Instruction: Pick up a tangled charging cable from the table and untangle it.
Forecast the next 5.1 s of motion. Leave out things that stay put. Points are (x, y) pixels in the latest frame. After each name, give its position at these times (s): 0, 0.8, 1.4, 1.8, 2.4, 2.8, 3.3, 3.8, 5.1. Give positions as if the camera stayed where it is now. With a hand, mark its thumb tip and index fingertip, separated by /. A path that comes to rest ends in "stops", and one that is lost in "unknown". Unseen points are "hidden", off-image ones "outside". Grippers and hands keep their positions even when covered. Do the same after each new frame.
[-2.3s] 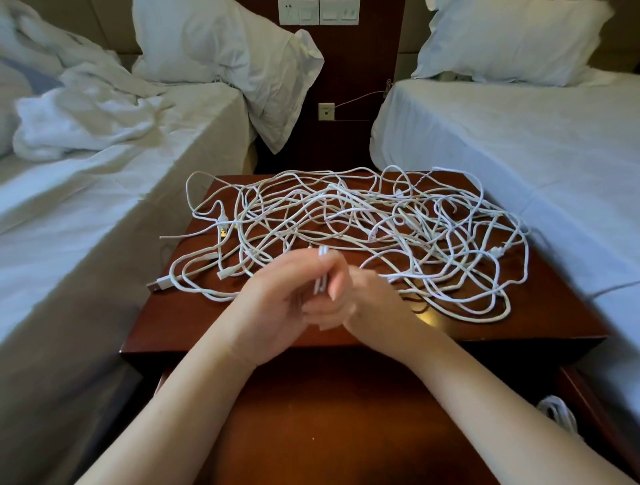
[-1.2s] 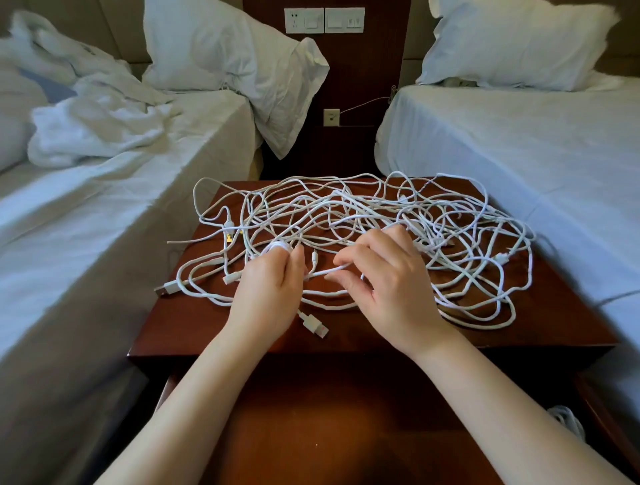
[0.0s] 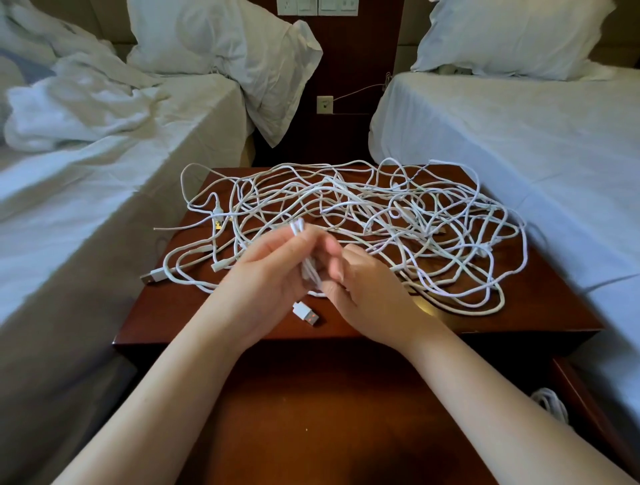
white charging cable: (308, 262) (256, 228) (311, 280) (311, 294) (262, 236) (235, 220) (269, 239) (332, 278) (230, 222)
left hand: (315, 233)/(344, 258) (281, 227)/(273, 258) (333, 256)/(329, 304) (340, 264)/(347, 309) (244, 198)/(277, 205) (260, 212)/(262, 248) (282, 237)/(268, 272) (347, 278)/(340, 322) (211, 195)/(237, 207)
right hand: (322, 270)/(319, 275) (325, 248)/(331, 247) (345, 225)/(355, 221) (329, 258)/(310, 257) (303, 279)/(305, 279) (318, 258)/(338, 267) (352, 224)/(362, 231) (371, 210)/(367, 217) (337, 243)/(355, 262)

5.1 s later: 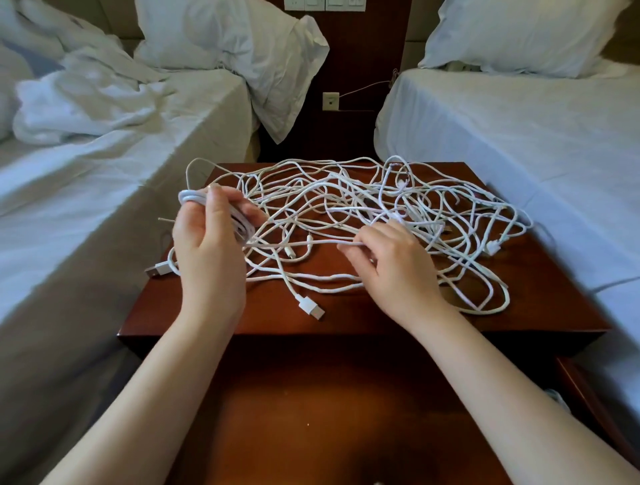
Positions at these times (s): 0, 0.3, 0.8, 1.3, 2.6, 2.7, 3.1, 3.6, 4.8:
white charging cable: (234, 216) (242, 212) (326, 249) (315, 280) (262, 219) (262, 220) (220, 213) (266, 218) (261, 211)
left hand: (215, 189)/(242, 201) (265, 208)/(262, 238) (327, 234)/(312, 288) (344, 270)/(315, 302) (254, 199)/(275, 203) (249, 196)/(268, 198) (194, 191)/(210, 187) (285, 225)/(279, 250) (284, 208)/(260, 250)
right hand: (341, 239)/(359, 259) (333, 241)/(355, 248) (349, 225)/(362, 220) (339, 235)/(332, 241) (321, 253)/(323, 260) (329, 246)/(327, 253) (319, 253)/(324, 261) (323, 257)/(322, 258) (355, 224)/(354, 196)

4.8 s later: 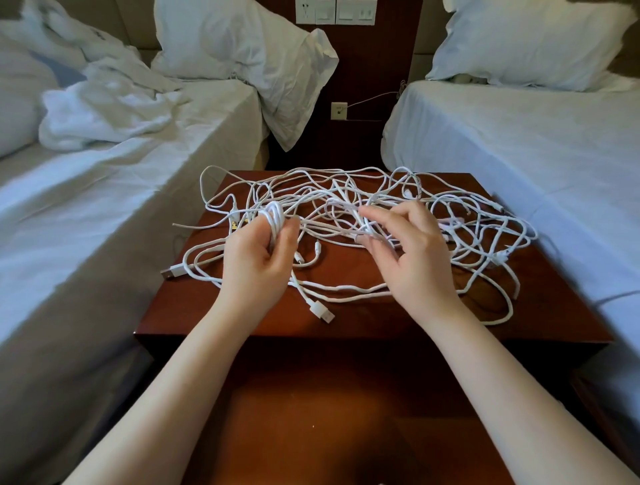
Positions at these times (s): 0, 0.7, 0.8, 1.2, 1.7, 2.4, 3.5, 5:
white charging cable: (274, 218) (201, 210) (213, 213) (248, 211) (250, 219) (284, 228) (260, 218) (324, 276)
left hand: (297, 216)/(273, 254) (214, 203)/(219, 241) (223, 204)/(226, 243) (263, 203)/(257, 244) (263, 212)/(252, 250) (302, 225)/(284, 260) (264, 197)/(274, 201) (342, 252)/(327, 297)
right hand: (363, 232)/(363, 205) (414, 226)/(411, 233) (410, 231)/(414, 221) (356, 231)/(361, 215) (398, 208)/(396, 211) (336, 249)/(328, 232) (301, 283)/(307, 295) (351, 235)/(344, 239)

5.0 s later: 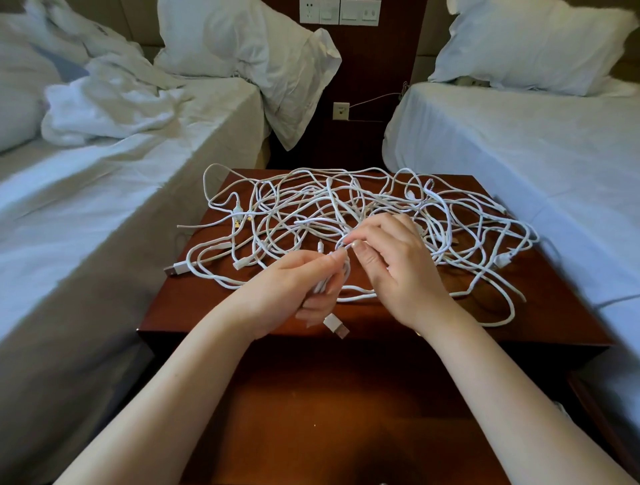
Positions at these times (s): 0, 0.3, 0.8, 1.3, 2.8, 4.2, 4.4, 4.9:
white charging cable: (328, 276) (320, 289) (326, 268) (327, 268) (326, 245) (281, 233) (284, 228) (339, 249)
left hand: (347, 252)/(332, 297) (347, 255)/(330, 302) (332, 231)/(313, 294) (326, 223)/(318, 288) (297, 218)/(313, 251) (249, 205)/(262, 245) (244, 194)/(264, 240) (322, 214)/(353, 249)
right hand: (356, 235)/(347, 239) (352, 240)/(328, 233) (335, 253)/(322, 269) (330, 257)/(339, 274) (347, 230)/(339, 254) (304, 283)/(320, 308) (313, 275)/(322, 302) (342, 252)/(335, 261)

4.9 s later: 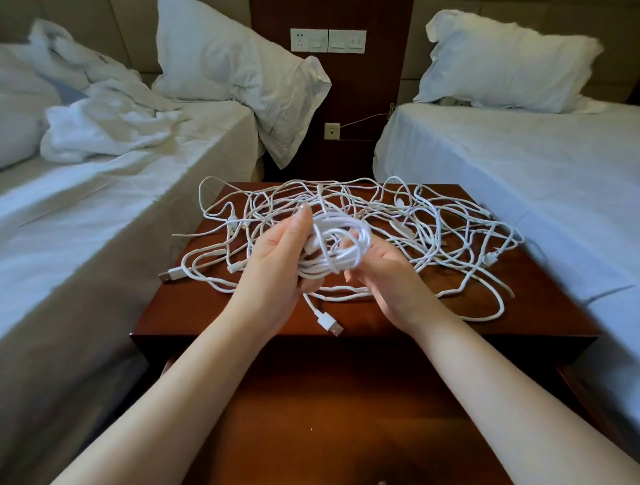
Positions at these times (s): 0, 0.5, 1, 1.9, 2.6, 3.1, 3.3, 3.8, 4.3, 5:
white charging cable: (330, 245) (379, 292) (355, 267) (338, 254) (360, 311) (302, 258) (312, 258) (347, 311) (346, 304) (351, 299)
left hand: (312, 208)/(343, 241) (380, 268)/(390, 300) (345, 246)/(359, 275) (321, 218)/(319, 249) (350, 276)/(343, 301) (275, 231)/(277, 260) (291, 231)/(294, 261) (350, 282)/(337, 300) (342, 273)/(327, 292) (342, 272)/(335, 289)
right hand: (333, 249)/(327, 260) (362, 224)/(371, 244) (365, 239)/(369, 262) (332, 275)/(341, 297) (365, 250)/(371, 277) (315, 306)/(317, 319) (322, 298)/(322, 309) (351, 281)/(354, 289) (354, 283)/(358, 290) (350, 270)/(356, 278)

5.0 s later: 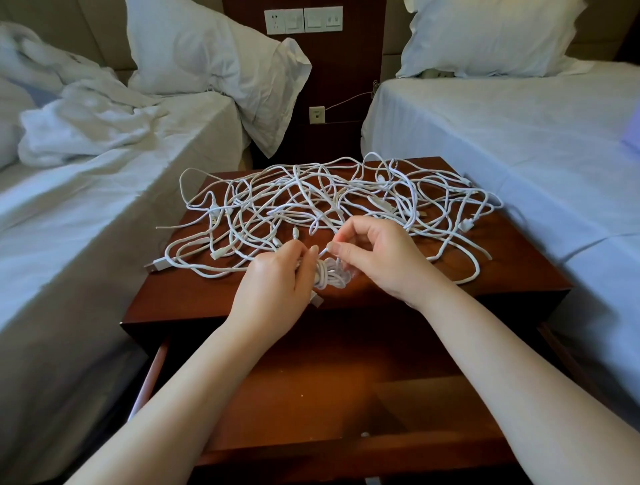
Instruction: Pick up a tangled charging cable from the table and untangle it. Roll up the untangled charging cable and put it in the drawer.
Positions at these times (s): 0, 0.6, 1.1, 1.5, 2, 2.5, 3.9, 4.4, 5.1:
white charging cable: (328, 272) (313, 260) (305, 257) (312, 277) (344, 276) (420, 287) (486, 406) (491, 409) (483, 395)
left hand: (317, 247)/(311, 264) (291, 231)/(296, 256) (281, 226)/(290, 250) (292, 241)/(302, 272) (335, 267)/(346, 281) (414, 290)/(407, 287) (494, 405)/(442, 416) (499, 395)/(441, 402) (323, 194)/(330, 221)
right hand: (325, 244)/(331, 252) (331, 241)/(316, 222) (311, 267)/(308, 236) (310, 282)/(314, 259) (346, 269)/(345, 252) (442, 253)/(426, 253) (456, 271)/(461, 279) (456, 272)/(463, 281) (390, 236)/(389, 237)

